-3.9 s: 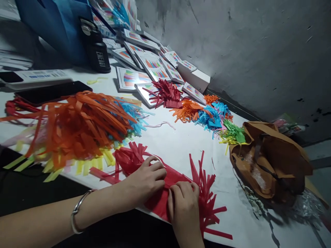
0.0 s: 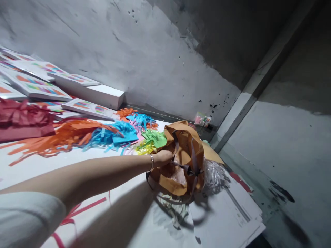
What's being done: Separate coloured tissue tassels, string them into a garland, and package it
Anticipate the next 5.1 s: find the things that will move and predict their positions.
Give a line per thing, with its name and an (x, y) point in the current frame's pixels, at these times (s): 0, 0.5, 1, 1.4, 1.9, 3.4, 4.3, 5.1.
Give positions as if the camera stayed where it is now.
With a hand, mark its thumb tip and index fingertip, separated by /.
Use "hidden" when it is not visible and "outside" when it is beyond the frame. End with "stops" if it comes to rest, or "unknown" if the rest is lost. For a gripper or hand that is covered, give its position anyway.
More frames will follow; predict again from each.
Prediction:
red tissue tassel: (70, 217) (70, 217) (70, 217) (70, 217) (70, 217) (70, 217) (70, 217) outside
left hand: (177, 162)/(177, 158) (146, 185)/(147, 184) unknown

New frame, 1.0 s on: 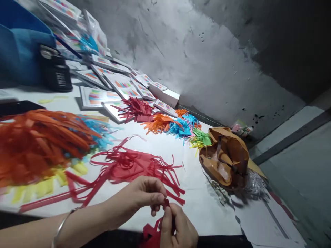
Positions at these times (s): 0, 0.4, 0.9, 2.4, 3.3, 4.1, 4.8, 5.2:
red tissue tassel: (154, 233) outside outside outside outside (17, 131) stops
red tissue tassel: (132, 167) (132, 167) (132, 167) (132, 167) (132, 167) (143, 188) (136, 191) (132, 194)
left hand: (169, 200)/(164, 201) (145, 216)/(143, 220) (136, 224)/(134, 233) (130, 225)/(130, 231) (100, 200)/(100, 208) (128, 183)/(132, 184) unknown
right hand: (167, 210)/(162, 207) (152, 223)/(146, 224) (142, 234)/(134, 237) (137, 233)/(128, 238) (123, 226)/(119, 220) (148, 206)/(143, 198) (139, 206)/(132, 200) (137, 209)/(129, 199)

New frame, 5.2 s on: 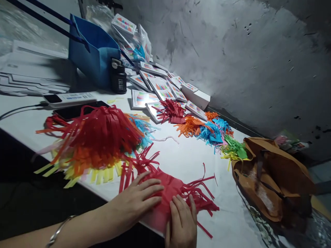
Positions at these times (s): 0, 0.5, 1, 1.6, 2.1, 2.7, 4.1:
red tissue tassel: (165, 193) (163, 184) (167, 184) (162, 189) (162, 193) (161, 194) (160, 199)
left hand: (152, 205)/(160, 198) (154, 174)/(151, 182) (155, 172)/(151, 179) (158, 188)/(158, 191) (155, 181)/(152, 188) (159, 189)/(156, 193) (158, 191)/(154, 196)
right hand: (175, 215)/(168, 202) (179, 186)/(174, 191) (222, 205)/(220, 194) (169, 198)/(164, 190) (177, 198)/(172, 204) (165, 199)/(160, 201) (169, 203)/(163, 208)

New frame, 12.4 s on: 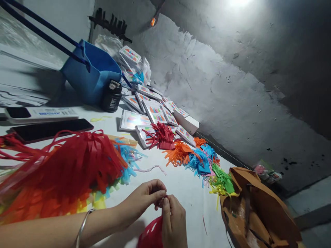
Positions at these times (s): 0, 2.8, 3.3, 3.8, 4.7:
bunch of multicoloured tassels: (72, 176) (129, 170) (128, 162) stops
left hand: (171, 191)/(164, 195) (139, 160)/(151, 143) unknown

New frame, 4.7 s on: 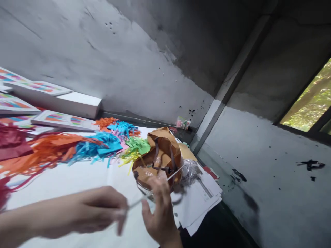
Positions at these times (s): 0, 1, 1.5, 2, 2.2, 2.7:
white string: (147, 196) outside outside outside outside outside
right hand: (148, 200)/(151, 181) outside (105, 185)/(109, 191) (80, 245)/outside outside (101, 200)/(102, 202)

